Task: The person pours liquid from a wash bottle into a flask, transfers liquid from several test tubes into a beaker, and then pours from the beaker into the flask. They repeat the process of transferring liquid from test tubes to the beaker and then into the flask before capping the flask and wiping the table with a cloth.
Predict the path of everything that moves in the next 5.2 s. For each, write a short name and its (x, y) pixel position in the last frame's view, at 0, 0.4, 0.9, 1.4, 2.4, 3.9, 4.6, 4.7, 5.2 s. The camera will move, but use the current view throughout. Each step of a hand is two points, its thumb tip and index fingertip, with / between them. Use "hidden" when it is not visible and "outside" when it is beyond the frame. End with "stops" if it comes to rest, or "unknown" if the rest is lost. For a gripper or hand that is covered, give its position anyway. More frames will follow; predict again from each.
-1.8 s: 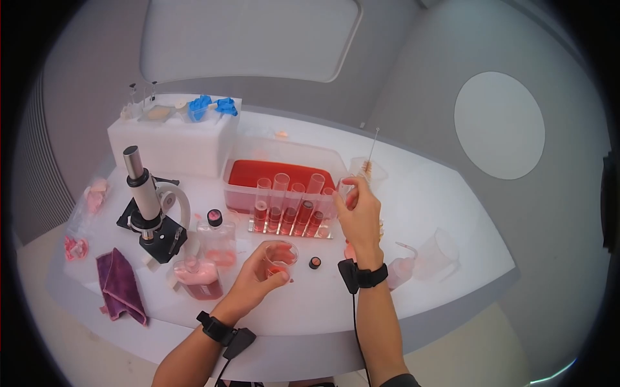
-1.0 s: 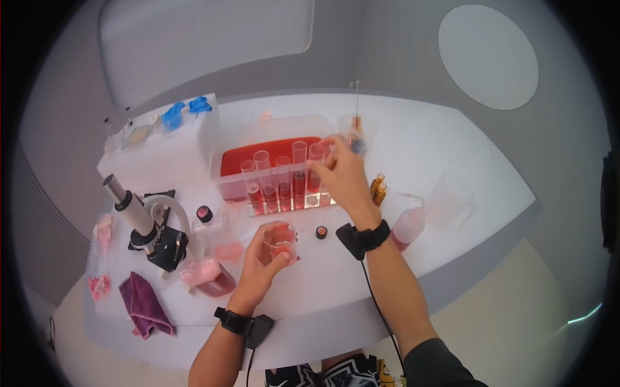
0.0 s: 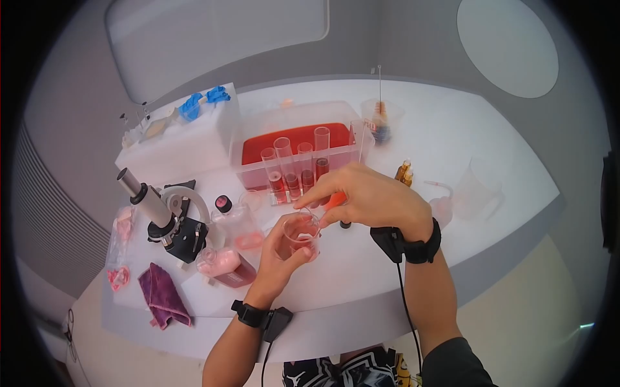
glass test tube: (334, 201) (337, 201) (337, 202) (338, 203) (337, 205) (336, 208) (344, 153) (344, 152) (340, 157)
right hand: (324, 225)/(304, 202) (326, 223)/(306, 201) (326, 222)/(305, 206) (326, 218)/(308, 200) (323, 221)/(306, 198) (322, 223)/(306, 202) (346, 148)/(351, 127) (344, 148)/(348, 128) (341, 151)/(344, 128)

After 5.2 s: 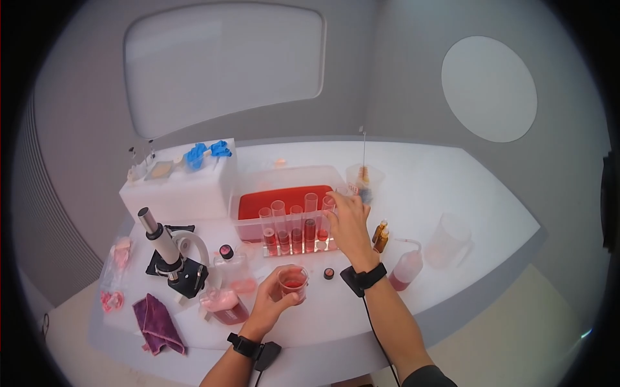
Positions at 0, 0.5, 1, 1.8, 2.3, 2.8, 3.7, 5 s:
glass test tube: (325, 219) hidden hidden hidden (290, 247) stops
glass test tube: (310, 222) (310, 222) (309, 218) (303, 262) (308, 265) (308, 266) (306, 263) (311, 221)
right hand: (326, 214)/(329, 194) (309, 218)/(318, 199) (308, 212)/(317, 199) (320, 268)/(298, 250) (324, 274)/(296, 260) (322, 276)/(296, 260) (311, 259)/(304, 239) (313, 212)/(322, 189)

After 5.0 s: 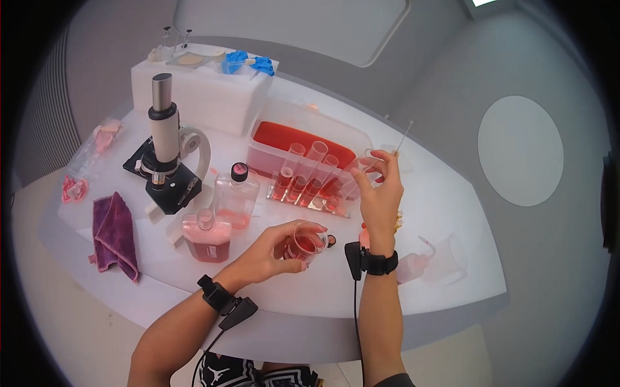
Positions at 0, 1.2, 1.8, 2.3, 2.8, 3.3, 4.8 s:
glass test tube: (319, 180) (319, 180) (319, 180) (328, 175) (360, 192) (350, 219) (344, 213)
left hand: (304, 271)/(323, 231) (313, 273)/(328, 230) (313, 260)/(324, 230) (304, 239)/(320, 224) (301, 233)/(313, 219) (304, 240)/(310, 217) (304, 240)/(314, 217)
right hand: (354, 172)/(373, 153) (328, 178)/(343, 148) (323, 176)/(329, 152) (332, 166)/(342, 151) (382, 163)/(382, 146) (339, 223)/(341, 194) (328, 228)/(319, 201)

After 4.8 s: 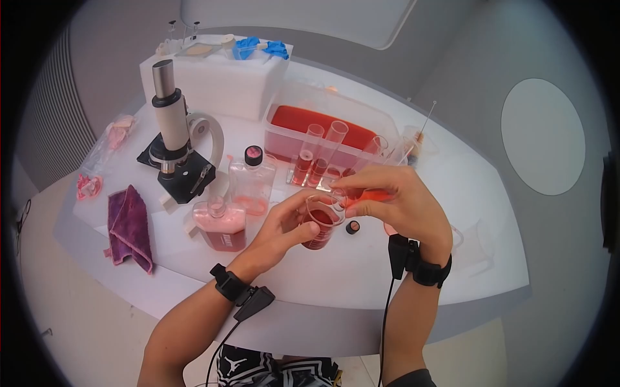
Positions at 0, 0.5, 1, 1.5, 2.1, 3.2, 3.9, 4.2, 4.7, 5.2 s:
glass test tube: (366, 196) (366, 197) (367, 197) (367, 197) (363, 198) (364, 198) (362, 191) (356, 163) (348, 156) (342, 163)
right hand: (349, 213)/(338, 184) (347, 212)/(336, 184) (346, 214)/(336, 184) (346, 216)/(335, 184) (348, 212)/(338, 179) (345, 218)/(329, 179) (353, 190)/(357, 162) (366, 159)/(376, 136) (357, 148)/(368, 132) (348, 153)/(351, 131)

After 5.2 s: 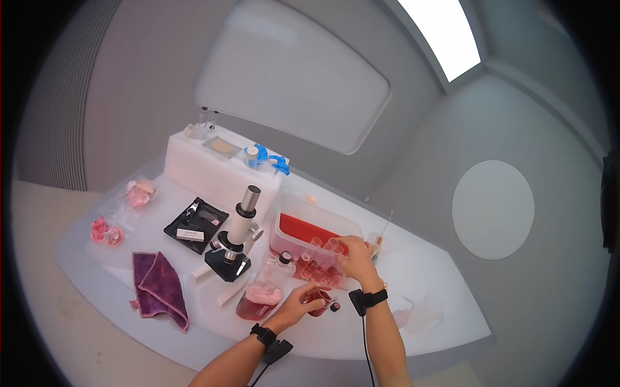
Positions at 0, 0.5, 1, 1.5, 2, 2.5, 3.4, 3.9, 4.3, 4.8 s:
glass test tube: (321, 258) (340, 254) (360, 293) (365, 297) (357, 293) stops
right hand: (336, 256)/(338, 242) (356, 237)/(359, 230) (359, 289)/(351, 270) (362, 293)/(361, 277) (356, 298)/(349, 284) (348, 299)/(343, 285) (347, 298)/(341, 285) (347, 295)/(341, 279) (347, 300)/(341, 285) (345, 299)/(340, 285)

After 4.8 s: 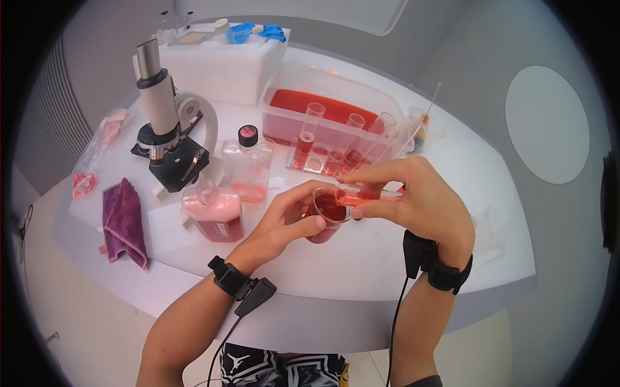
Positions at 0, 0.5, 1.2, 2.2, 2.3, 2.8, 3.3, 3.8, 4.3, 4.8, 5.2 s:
small glass beaker: (328, 214) (328, 214) (327, 213) (326, 213) (326, 213) (317, 218) (320, 217) (329, 219) (359, 232) (384, 224) (387, 224)
glass test tube: (377, 195) (377, 197) (379, 198) (379, 194) (380, 203) (376, 147) (353, 140) (326, 138) stops
left hand: (327, 222)/(339, 192) (328, 223)/(339, 194) (328, 223)/(340, 192) (327, 223)/(340, 193) (327, 224)/(340, 193) (327, 225)/(341, 197) (328, 225)/(342, 199) (334, 236)/(341, 193) (349, 260)/(347, 201) (185, 250)/(161, 200) (215, 236)/(195, 187)
right hand: (357, 211)/(348, 181) (354, 213)/(345, 184) (354, 215)/(343, 185) (356, 211)/(347, 177) (359, 204)/(354, 170) (371, 130)/(378, 100) (343, 118)/(345, 95) (323, 257)/(340, 193) (351, 253)/(359, 210) (379, 245)/(380, 198) (380, 237)/(380, 200)

